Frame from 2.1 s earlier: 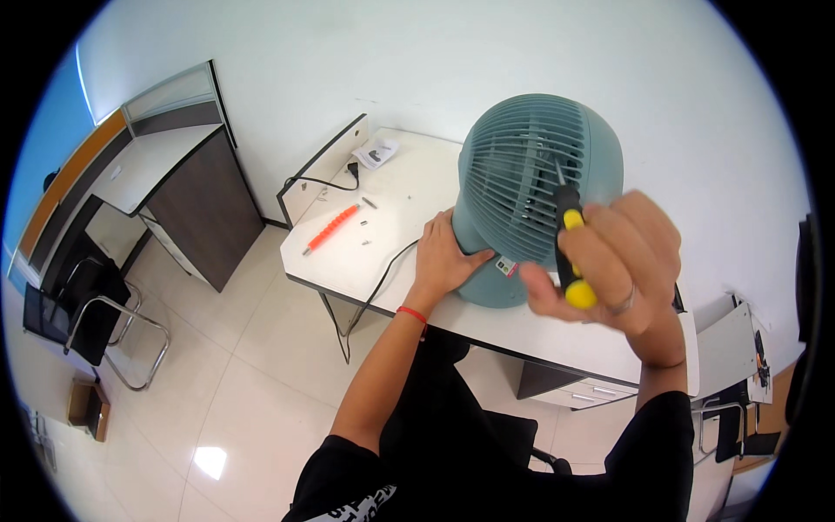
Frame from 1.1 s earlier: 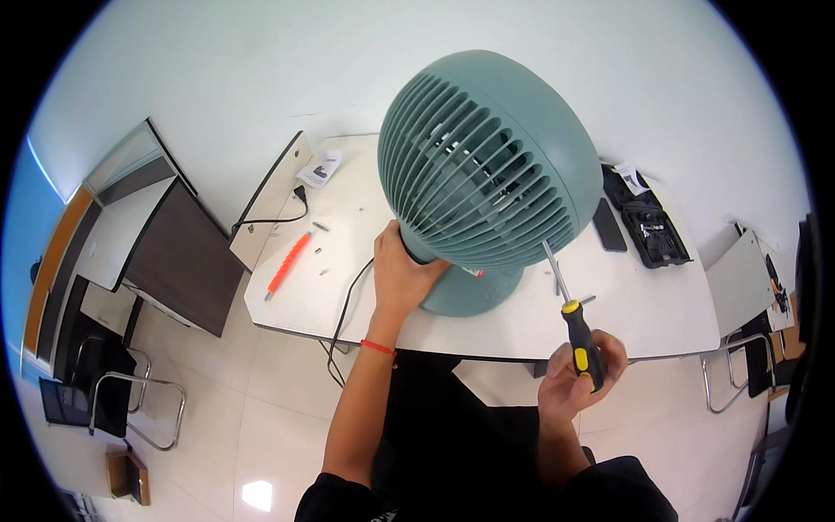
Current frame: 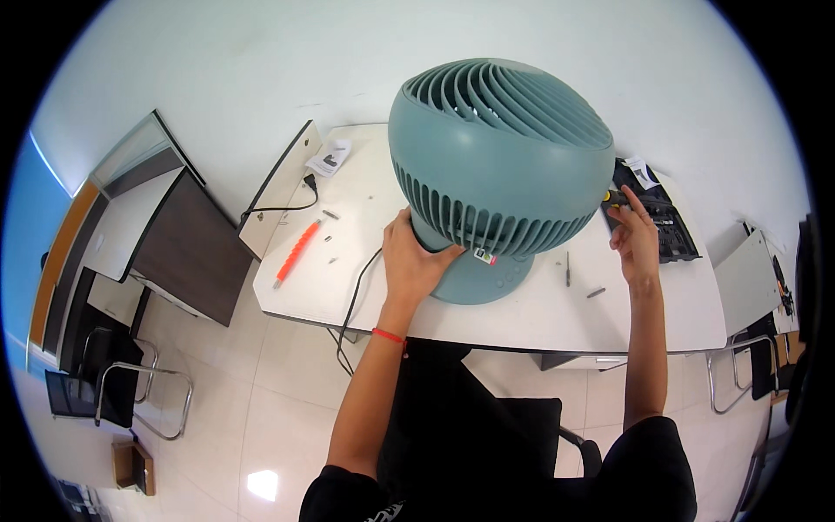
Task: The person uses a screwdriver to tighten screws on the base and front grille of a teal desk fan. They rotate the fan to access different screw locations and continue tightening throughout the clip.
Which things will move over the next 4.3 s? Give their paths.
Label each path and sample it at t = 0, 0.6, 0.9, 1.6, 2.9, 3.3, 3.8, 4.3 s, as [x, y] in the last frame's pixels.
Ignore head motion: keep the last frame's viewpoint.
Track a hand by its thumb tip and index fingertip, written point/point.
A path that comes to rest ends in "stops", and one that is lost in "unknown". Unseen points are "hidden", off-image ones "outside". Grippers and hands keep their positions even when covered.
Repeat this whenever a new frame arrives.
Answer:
black and yellow screwdriver: [613, 198] hidden hidden [512, 23] outside [382, 45] outside hidden
left hand: [456, 252]/[416, 209] [459, 250]/[418, 209] [463, 249]/[420, 208] [464, 247]/[420, 202] [466, 244]/[419, 202] [467, 241]/[419, 203] [470, 241]/[421, 202] [465, 239]/[435, 189]
right hand: [624, 204]/[621, 188] [593, 109]/[568, 115] [571, 75]/[546, 90] outside/[476, 21] [409, 28]/[399, 52] [388, 139]/[390, 136] outside unknown

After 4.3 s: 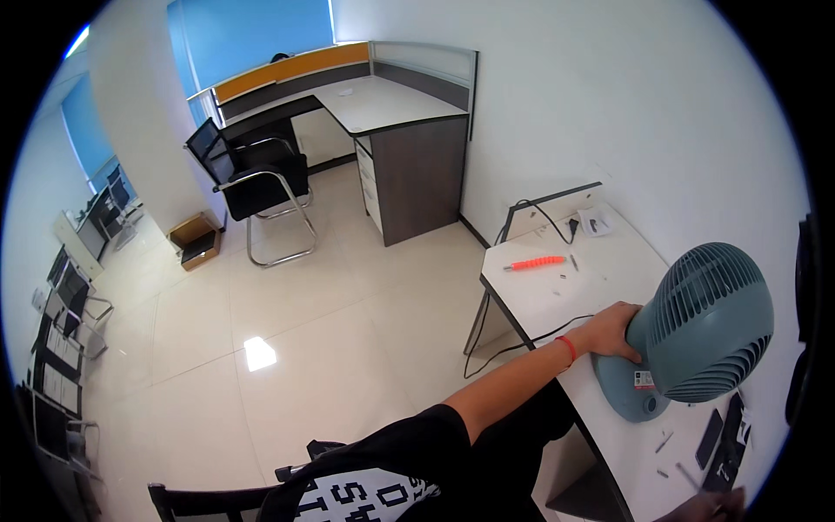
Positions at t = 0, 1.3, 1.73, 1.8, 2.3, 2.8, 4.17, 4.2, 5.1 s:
teal desk fan: [694, 331] [697, 329] [697, 329] [697, 329] [697, 329] [697, 329] [678, 325] [678, 325] [697, 340]
black and yellow screwdriver: hidden [706, 467] [652, 481] [649, 484] [659, 472] [649, 454] [742, 411] [743, 408] hidden
left hand: [633, 362]/[643, 312] [469, 482]/[485, 474] [470, 479]/[485, 473] [474, 478]/[489, 473] [617, 468]/[629, 456] [650, 426]/[648, 439] [626, 377]/[623, 317] [625, 377]/[623, 317] [629, 370]/[618, 315]

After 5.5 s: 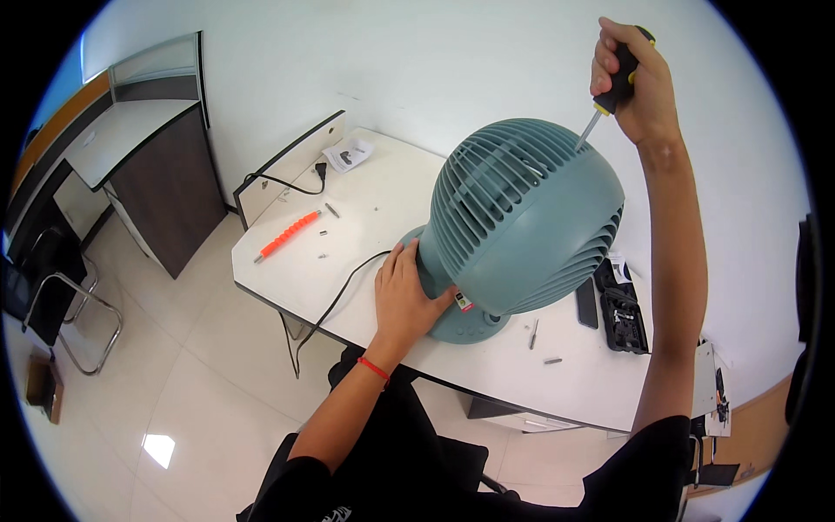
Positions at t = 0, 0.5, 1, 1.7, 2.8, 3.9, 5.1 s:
teal desk fan: [517, 228] [515, 228] [514, 230] [511, 230] [509, 231] [506, 234] [487, 226]
black and yellow screwdriver: [611, 97] [625, 105] [635, 145] [639, 224] [604, 314] [547, 362] [460, 294]
left hand: [449, 290]/[411, 243] [447, 292]/[410, 243] [440, 285]/[411, 245] [436, 284]/[413, 245] stops
right hand: [604, 24]/[614, 51] [639, 57]/[622, 51] [654, 112]/[655, 103] [665, 226]/[653, 218] [601, 349]/[610, 330] [493, 415]/[548, 391] [392, 340]/[383, 288]

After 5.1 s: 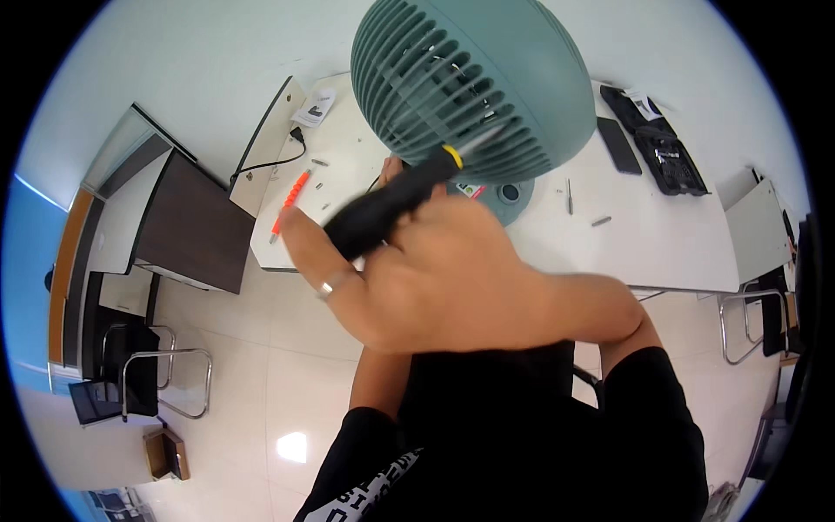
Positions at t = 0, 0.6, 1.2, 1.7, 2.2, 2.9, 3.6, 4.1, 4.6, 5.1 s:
teal desk fan: [471, 107] [472, 116] [474, 99] [486, 97] [487, 98] [475, 101] [461, 117] [466, 124] [463, 80] [473, 105]
black and yellow screwdriver: [411, 185] [220, 59] outside outside outside outside outside outside [551, 296] [561, 249]
left hand: [443, 189]/[409, 155] [437, 176]/[398, 150] [436, 173]/[398, 150] [439, 175]/[401, 151] [438, 179]/[402, 154] [432, 181]/[398, 156] stops
right hand: [363, 261]/[315, 216] [268, 80]/[290, 94] outside outside outside unknown

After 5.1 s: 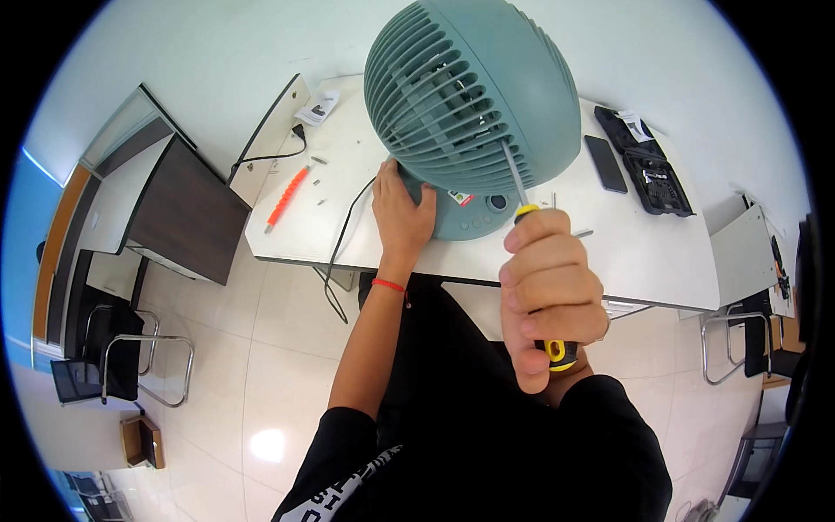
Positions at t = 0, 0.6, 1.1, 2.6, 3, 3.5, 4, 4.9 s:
teal desk fan: [468, 115] [474, 118] [480, 113] [488, 106] [485, 110] [471, 115] stops
black and yellow screwdriver: [536, 241] [584, 239] [612, 199] outside outside outside outside outside
left hand: [425, 187]/[397, 158] [438, 190]/[396, 160] [449, 194]/[396, 160] [453, 192]/[399, 154] [450, 193]/[398, 155] [446, 198]/[399, 158] [443, 194]/[397, 158] [440, 187]/[394, 157]
right hand: [516, 366]/[528, 325] [624, 310]/[608, 283] [659, 228]/[639, 217] outside outside outside outside unknown

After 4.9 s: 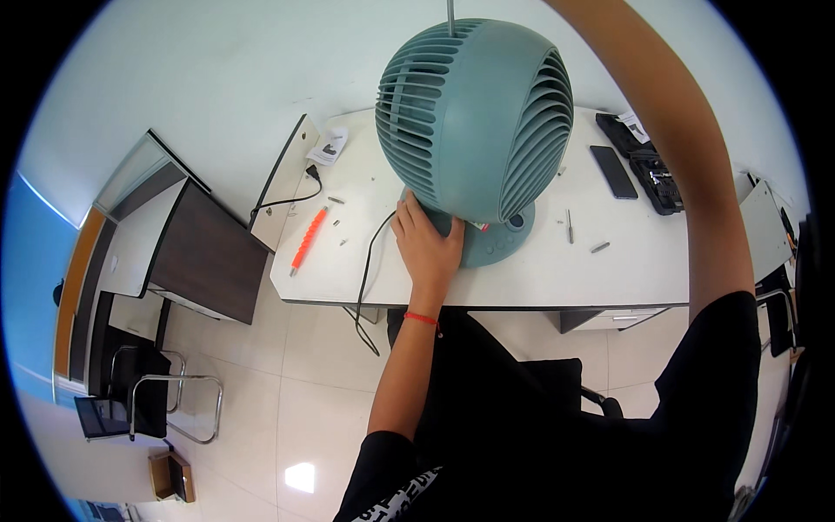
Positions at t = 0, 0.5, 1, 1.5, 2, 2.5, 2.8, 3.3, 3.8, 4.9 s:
teal desk fan: [474, 140] [474, 141] [483, 139] [491, 135] [494, 133] [493, 134] [491, 139] [481, 145] [478, 145] [476, 131]
black and yellow screwdriver: [450, 13] [456, 19] [524, 9] [574, 8] [628, 78] [632, 146] [627, 183] [598, 236] [560, 271] [322, 290]
right hand: outside outside outside outside [651, 69]/[644, 72] [648, 149]/[639, 143] [649, 194]/[639, 188] [621, 271]/[612, 268] [531, 316]/[551, 324] [375, 279]/[361, 255]

